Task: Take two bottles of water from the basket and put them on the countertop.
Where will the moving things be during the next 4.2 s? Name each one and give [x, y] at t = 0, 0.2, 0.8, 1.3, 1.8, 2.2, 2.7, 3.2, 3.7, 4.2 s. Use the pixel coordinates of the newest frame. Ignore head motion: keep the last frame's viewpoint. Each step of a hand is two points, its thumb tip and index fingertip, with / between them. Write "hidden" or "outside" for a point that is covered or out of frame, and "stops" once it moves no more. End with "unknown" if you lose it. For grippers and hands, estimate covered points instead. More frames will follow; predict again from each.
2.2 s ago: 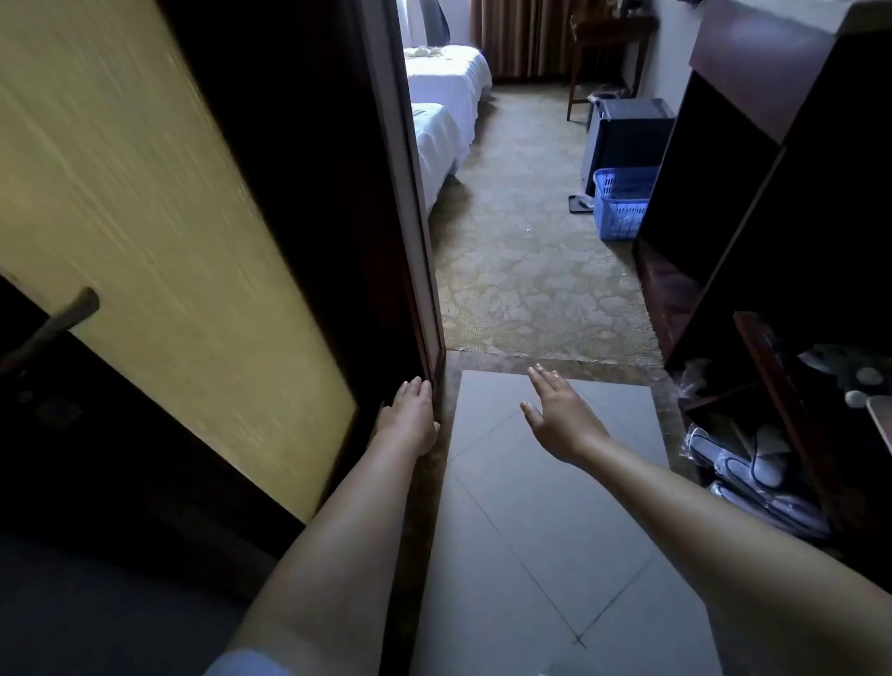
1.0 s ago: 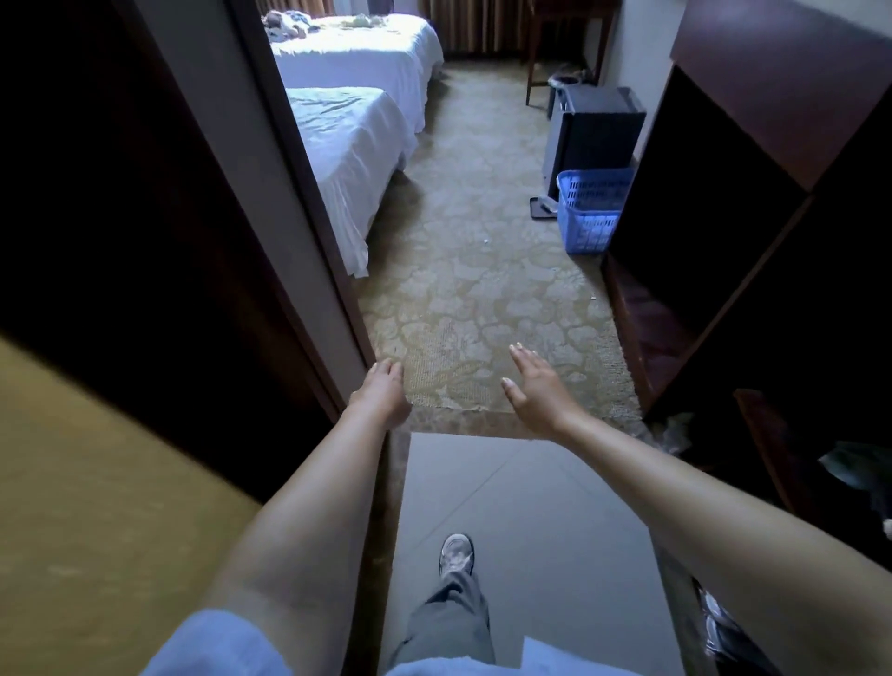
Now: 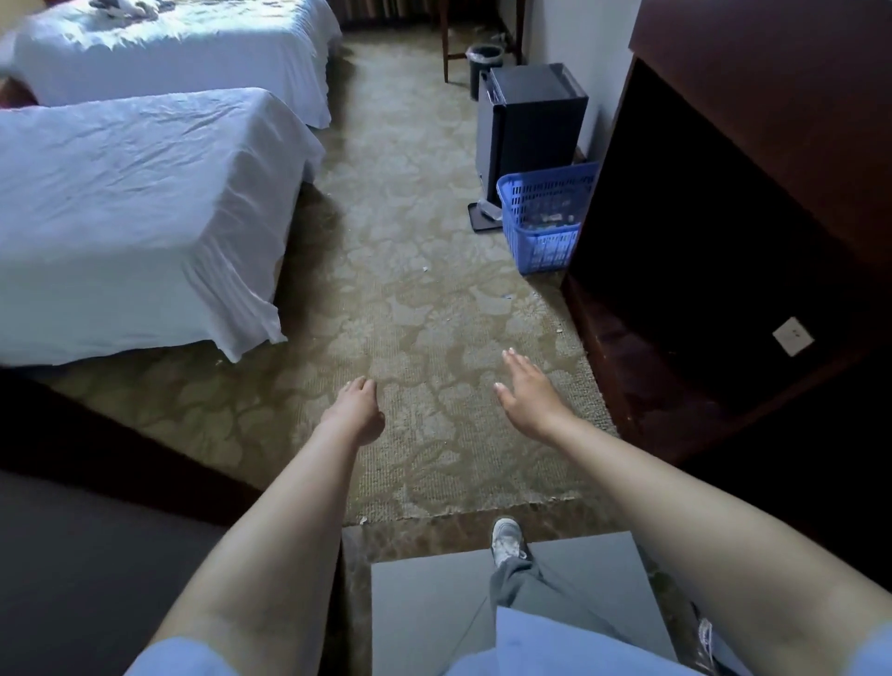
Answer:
left hand: [376, 406]/[371, 373] [414, 338]/[411, 312] [443, 233]/[442, 220] [430, 179]/[433, 168] [469, 117]/[469, 107] [477, 98]/[478, 91] [487, 80]/[493, 80] [553, 63]/[556, 70] [559, 51]/[567, 52] [531, 70]/[540, 75]
right hand: [495, 382]/[503, 348] [528, 320]/[536, 295] [542, 221]/[552, 207] [530, 174]/[541, 168] [545, 131]/[555, 129] [551, 114]/[561, 113] [549, 91]/[564, 93] [567, 75]/[582, 80] [579, 62]/[596, 66] [537, 80]/[551, 87]

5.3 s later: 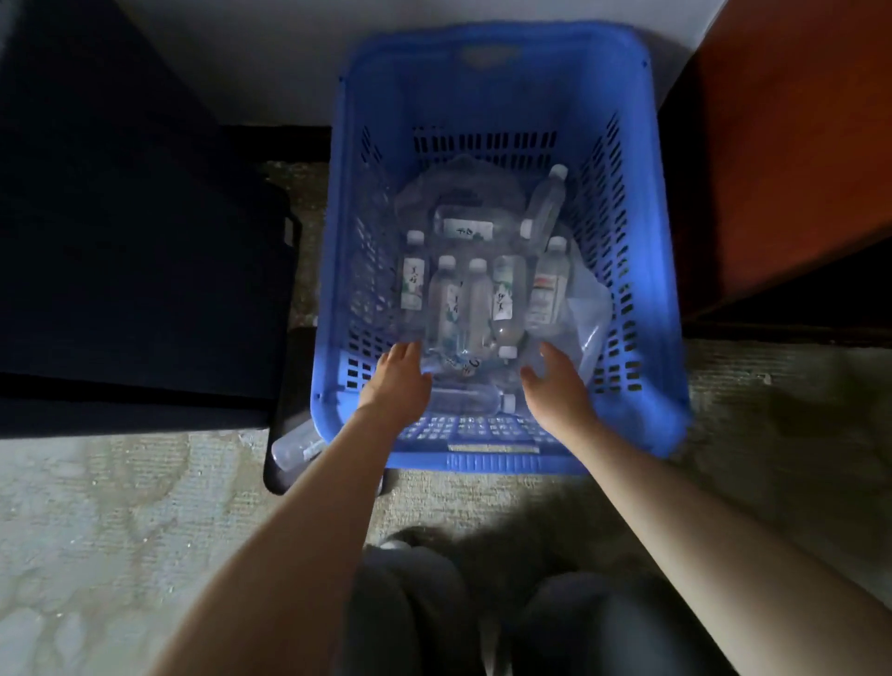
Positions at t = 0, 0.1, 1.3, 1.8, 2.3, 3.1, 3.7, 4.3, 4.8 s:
clear water bottle with white cap: [445, 309] [445, 309] [450, 304] [450, 297] [493, 304] [482, 305] [461, 317] [411, 305] [433, 294]
clear water bottle with white cap: [509, 302] [509, 302] [511, 306] [526, 324] [508, 364] [484, 354] [493, 340] [479, 339] [486, 318]
left hand: [422, 371]/[413, 346] [424, 362]/[415, 334] [460, 321]/[430, 296] [457, 295]/[453, 302] [489, 316]/[471, 285] [480, 320]/[462, 292] [472, 335]/[452, 317] [423, 318]/[403, 307] [439, 305]/[425, 285]
right hand: [528, 365]/[536, 343] [522, 351]/[527, 339] [497, 315]/[512, 308] [522, 339]/[528, 302] [528, 360]/[494, 333] [477, 341]/[485, 353] [477, 336]/[518, 335] [446, 330]/[459, 350] [474, 322]/[487, 314]

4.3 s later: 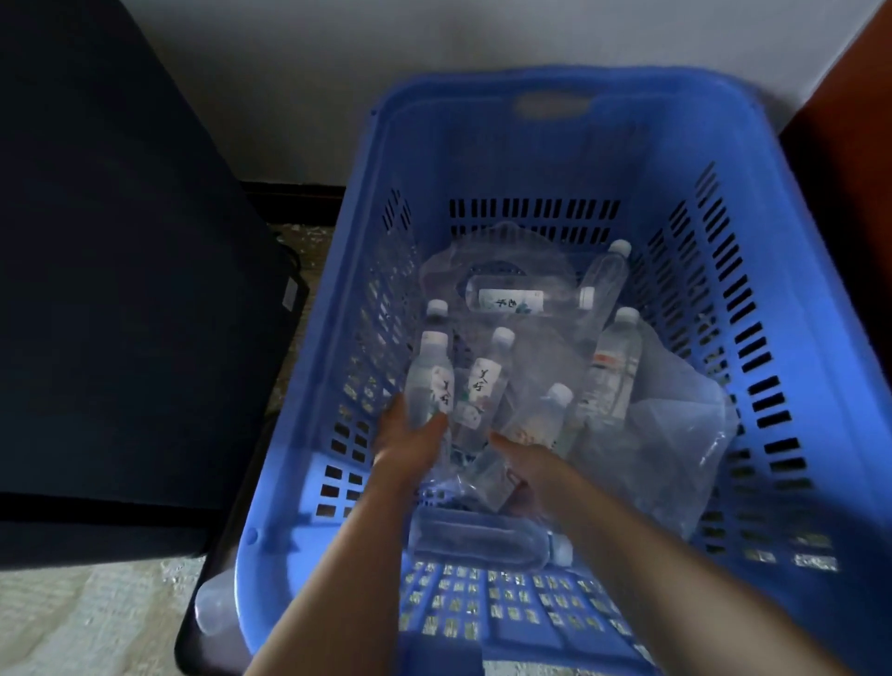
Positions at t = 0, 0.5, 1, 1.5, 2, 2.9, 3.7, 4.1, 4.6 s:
clear water bottle with white cap: [431, 390] [464, 377] [622, 38] hidden hidden hidden hidden hidden hidden
clear water bottle with white cap: [521, 446] [536, 417] hidden hidden hidden hidden hidden hidden hidden
left hand: [446, 409]/[420, 393] [471, 392]/[453, 364] unknown
right hand: [475, 430]/[490, 460] [519, 422]/[534, 411] unknown

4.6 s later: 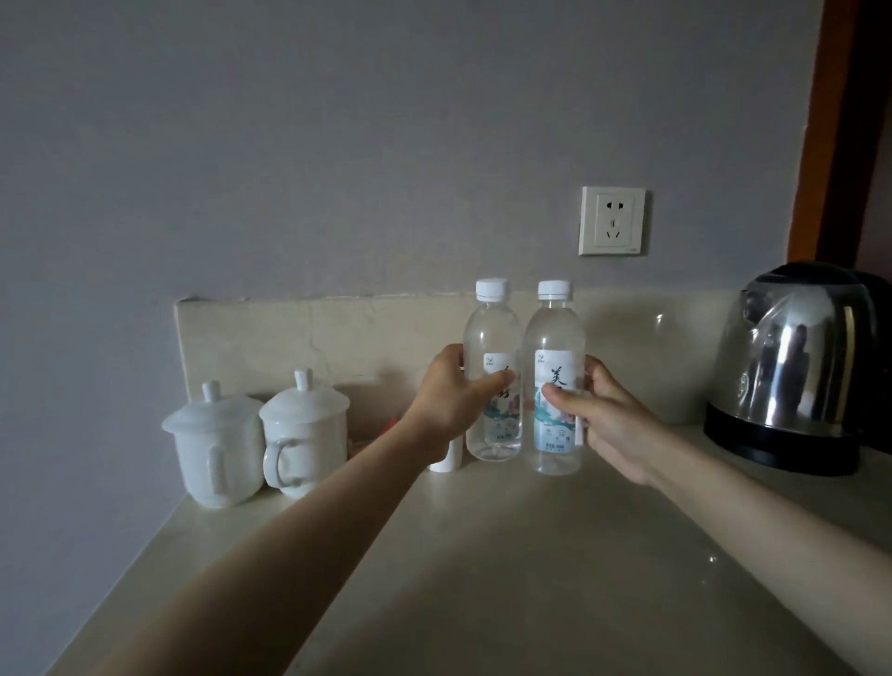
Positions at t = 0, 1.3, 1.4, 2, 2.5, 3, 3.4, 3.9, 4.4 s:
clear water bottle with white cap: [493, 374] [475, 392] [474, 392] [473, 391] [475, 398] [475, 398] [475, 398] hidden hidden
clear water bottle with white cap: [555, 379] [537, 387] [537, 386] [536, 387] [533, 389] [533, 389] hidden hidden hidden
left hand: [512, 370]/[500, 361] [495, 382]/[456, 344] [495, 384]/[457, 349] [487, 415]/[459, 367] [374, 513]/[370, 524] outside unknown
right hand: [537, 392]/[546, 359] [524, 406]/[529, 365] [526, 408]/[531, 365] [519, 419]/[527, 403] [574, 472]/[566, 476] outside unknown

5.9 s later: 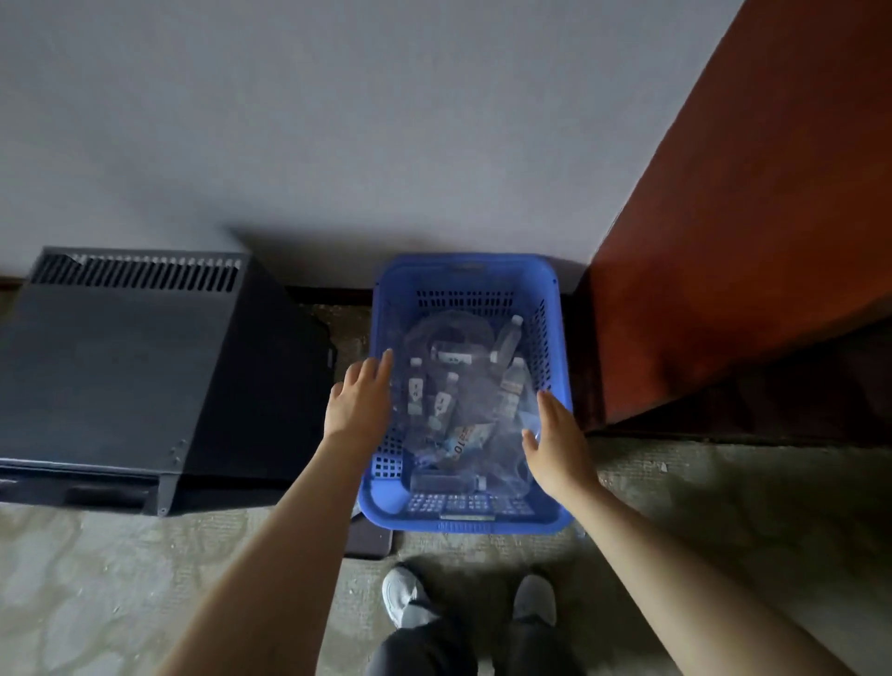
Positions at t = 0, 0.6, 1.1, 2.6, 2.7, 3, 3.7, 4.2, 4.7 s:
clear water bottle with white cap: [443, 406] [443, 406] [444, 401] [459, 396] [459, 401] [454, 428] [515, 251] hidden hidden
clear water bottle with white cap: [511, 392] [511, 392] [509, 388] [484, 404] [485, 410] [487, 430] [606, 257] hidden hidden
left hand: [383, 395]/[383, 342] [435, 426]/[433, 396] [443, 417]/[430, 401] [467, 406]/[459, 393] [470, 411]/[460, 397] [464, 439]/[459, 418] [549, 255]/[540, 214] unknown
right hand: [523, 426]/[540, 386] [501, 419]/[510, 403] [498, 405]/[509, 394] [483, 422]/[475, 401] [487, 431]/[471, 413] [484, 438]/[464, 434] [596, 286]/[567, 222] unknown

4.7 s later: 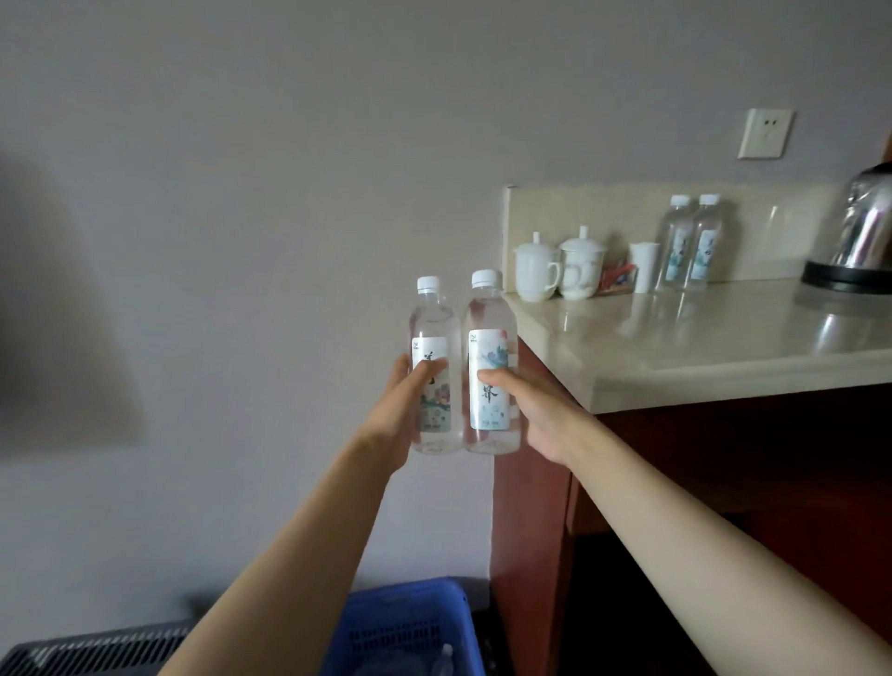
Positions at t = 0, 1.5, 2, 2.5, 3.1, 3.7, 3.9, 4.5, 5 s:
clear water bottle with white cap: [435, 368] [724, 229] [723, 233] [728, 234] [696, 237] [686, 233] [682, 233] [682, 247] [728, 253]
clear water bottle with white cap: [491, 365] [779, 233] [771, 230] [771, 232] [748, 244] [735, 243] [732, 243] [728, 242] [761, 238]
left hand: [442, 361]/[441, 352] [753, 222]/[714, 219] [749, 224]/[712, 224] [754, 227]/[713, 227] [706, 232]/[687, 231] [693, 224]/[682, 228] [689, 225]/[678, 228] [690, 241]/[675, 244] [747, 247]/[717, 254]
right hand: [469, 375]/[470, 354] [761, 231]/[764, 222] [756, 230]/[758, 216] [753, 233]/[757, 222] [731, 247]/[737, 235] [723, 250]/[721, 235] [718, 253]/[715, 240] [711, 261]/[707, 259] [743, 281]/[749, 291]

